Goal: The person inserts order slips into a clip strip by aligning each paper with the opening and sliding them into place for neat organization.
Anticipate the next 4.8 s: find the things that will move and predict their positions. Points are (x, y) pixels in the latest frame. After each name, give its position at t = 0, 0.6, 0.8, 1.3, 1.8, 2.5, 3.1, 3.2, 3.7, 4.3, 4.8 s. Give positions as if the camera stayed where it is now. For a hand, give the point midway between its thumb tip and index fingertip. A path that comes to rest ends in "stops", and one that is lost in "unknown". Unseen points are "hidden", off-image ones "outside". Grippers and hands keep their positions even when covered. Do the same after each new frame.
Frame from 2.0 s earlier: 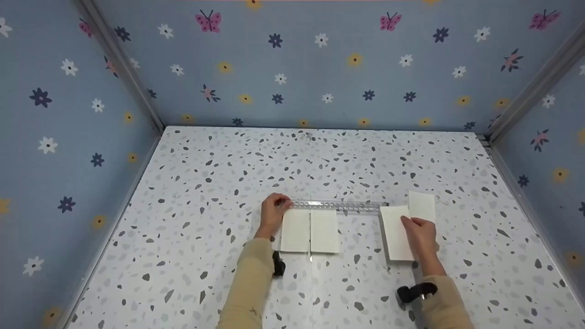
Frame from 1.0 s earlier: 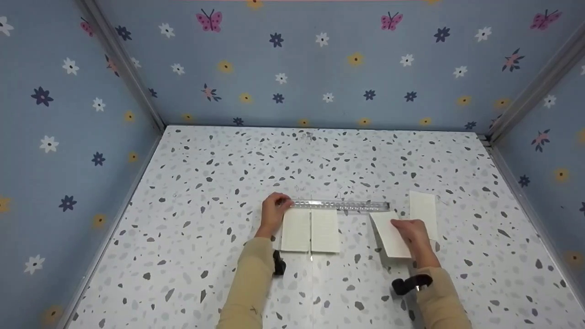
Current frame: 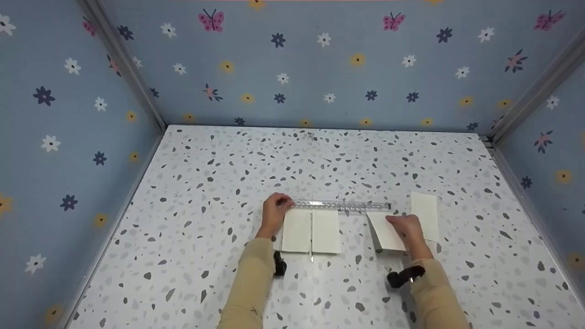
white paper slip: (388, 231) (386, 230) (385, 230) (382, 230) (379, 230) (374, 230) (371, 229) (370, 229) (368, 229) (364, 229) (361, 228)
right hand: (389, 216) (386, 214) (386, 213) (381, 214) (378, 214) (374, 211) (371, 212) (370, 212) (366, 211) (363, 209) (360, 209)

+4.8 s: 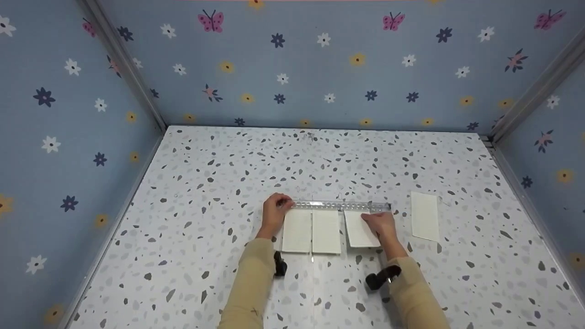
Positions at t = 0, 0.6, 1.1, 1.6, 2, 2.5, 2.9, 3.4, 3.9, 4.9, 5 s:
right hand: (360, 210) (358, 211) (356, 213) (356, 213) (356, 213) (356, 213) (360, 216) (368, 217) (383, 214) (418, 203) (420, 203)

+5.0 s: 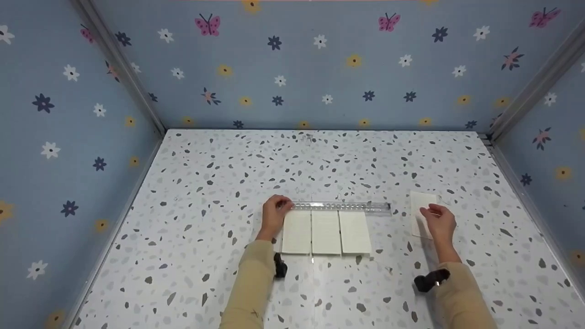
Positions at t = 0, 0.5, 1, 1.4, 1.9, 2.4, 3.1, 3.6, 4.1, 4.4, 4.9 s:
white paper slip: (424, 216) (424, 216) (424, 216) (424, 216) (424, 216) (424, 215) (424, 212) (420, 215) (418, 217) (415, 219) (411, 224)

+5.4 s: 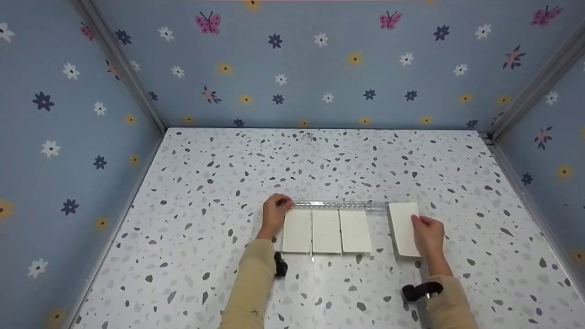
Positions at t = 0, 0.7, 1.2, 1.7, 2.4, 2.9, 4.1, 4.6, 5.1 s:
white paper slip: (407, 229) (401, 233) (396, 234) (393, 234) (389, 232) (387, 230) stops
right hand: (411, 211) (402, 215) (395, 218) (392, 220) (387, 217) (387, 217) (386, 213) (388, 213) (391, 215)

